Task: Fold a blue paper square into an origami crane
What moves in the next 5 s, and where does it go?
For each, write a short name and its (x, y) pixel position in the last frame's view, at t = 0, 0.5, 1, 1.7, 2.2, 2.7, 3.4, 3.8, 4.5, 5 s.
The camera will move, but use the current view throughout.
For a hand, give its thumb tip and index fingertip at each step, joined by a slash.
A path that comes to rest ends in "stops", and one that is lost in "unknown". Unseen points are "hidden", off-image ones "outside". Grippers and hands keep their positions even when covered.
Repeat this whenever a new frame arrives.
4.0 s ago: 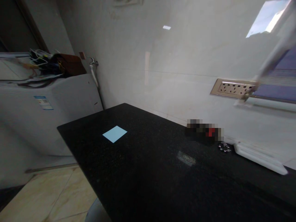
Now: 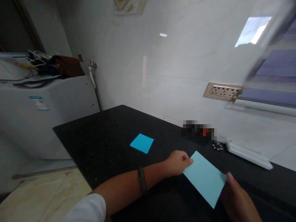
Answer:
light blue paper square: (205, 177) (198, 172) (195, 168) (198, 170) (201, 169) (200, 172) stops
left hand: (193, 161)/(190, 166) (191, 160)/(189, 162) (189, 155)/(191, 158) (191, 154)/(199, 165) (199, 170)/(201, 171) (196, 166)/(195, 167) stops
right hand: (222, 173)/(212, 173) (210, 175)/(209, 178) (214, 179)/(211, 178) (208, 185)/(207, 180) (212, 179)/(215, 173) (210, 178)/(210, 184) stops

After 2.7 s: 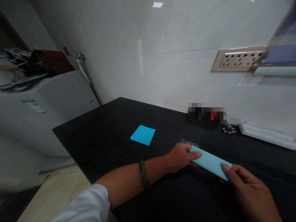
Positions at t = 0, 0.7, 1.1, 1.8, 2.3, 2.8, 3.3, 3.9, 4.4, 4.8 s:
light blue paper square: (210, 162) (209, 163) (209, 162) (209, 163) (209, 163) (208, 163) (209, 164) (207, 170) (211, 170) (222, 175)
left hand: (205, 156)/(204, 156) (203, 157)/(201, 157) (203, 157)/(201, 158) (203, 157)/(201, 158) (203, 156)/(201, 158) (202, 156)/(201, 157) (202, 157)/(201, 158) (206, 162)/(205, 161) (207, 163)/(207, 164) (213, 166)/(213, 166)
right hand: (222, 168)/(222, 174) (221, 166)/(223, 173) (222, 166)/(223, 175) (222, 166)/(222, 175) (222, 167)/(222, 174) (222, 167)/(220, 171) (222, 167)/(220, 169) (219, 170)/(217, 169) (220, 171)/(220, 169) (212, 174)/(214, 175)

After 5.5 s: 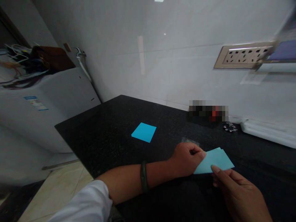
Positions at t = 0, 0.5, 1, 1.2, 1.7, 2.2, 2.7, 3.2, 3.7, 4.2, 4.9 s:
light blue paper square: (213, 161) (220, 169) (216, 167) (212, 173) (210, 177) (211, 175) (206, 163) (204, 177) (203, 160) (206, 159) (210, 161)
left hand: (206, 154)/(205, 157) (216, 168)/(211, 167) (214, 165)/(207, 154) (221, 176)/(218, 151) (208, 166)/(210, 169) (213, 157)/(208, 150) (204, 146)/(201, 148) (209, 157)/(204, 157) (205, 153)/(205, 157) (207, 153)/(209, 156) (213, 163)/(214, 162)
right hand: (214, 169)/(218, 180) (225, 166)/(223, 165) unknown

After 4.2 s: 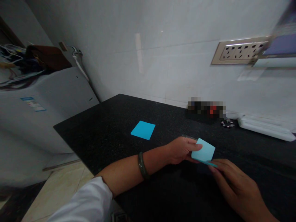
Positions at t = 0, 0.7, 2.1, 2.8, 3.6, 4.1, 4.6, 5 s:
light blue paper square: (204, 153) (207, 155) (209, 159) (207, 167) (203, 157) (203, 157) (203, 155) (205, 157)
left hand: (204, 148)/(207, 150) (210, 157)/(211, 156) (211, 158)/(211, 159) (211, 162)/(211, 162) (204, 150)/(204, 153) (203, 150)/(203, 152) (203, 148)/(202, 150) (205, 150)/(204, 152)
right hand: (213, 171)/(207, 167) (214, 163)/(215, 164) (218, 160)/(216, 162) (215, 164)/(214, 164) (213, 163)/(210, 163) (215, 159)/(212, 167) (212, 161)/(211, 167) (216, 163)/(214, 166)

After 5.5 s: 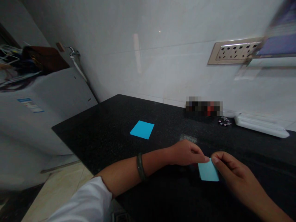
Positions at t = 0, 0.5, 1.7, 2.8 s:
light blue paper square: (208, 170) (207, 165) (206, 155) (208, 165)
left hand: (208, 163)/(205, 164) (207, 156)/(206, 161) (204, 149)/(202, 153) (206, 156)/(203, 161)

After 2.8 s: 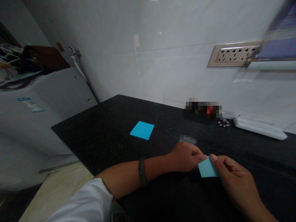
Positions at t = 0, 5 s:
light blue paper square: (208, 166) (205, 151)
left hand: (206, 157)/(203, 162) (204, 146)/(200, 153)
right hand: (212, 158)/(208, 163) (231, 148)/(225, 145)

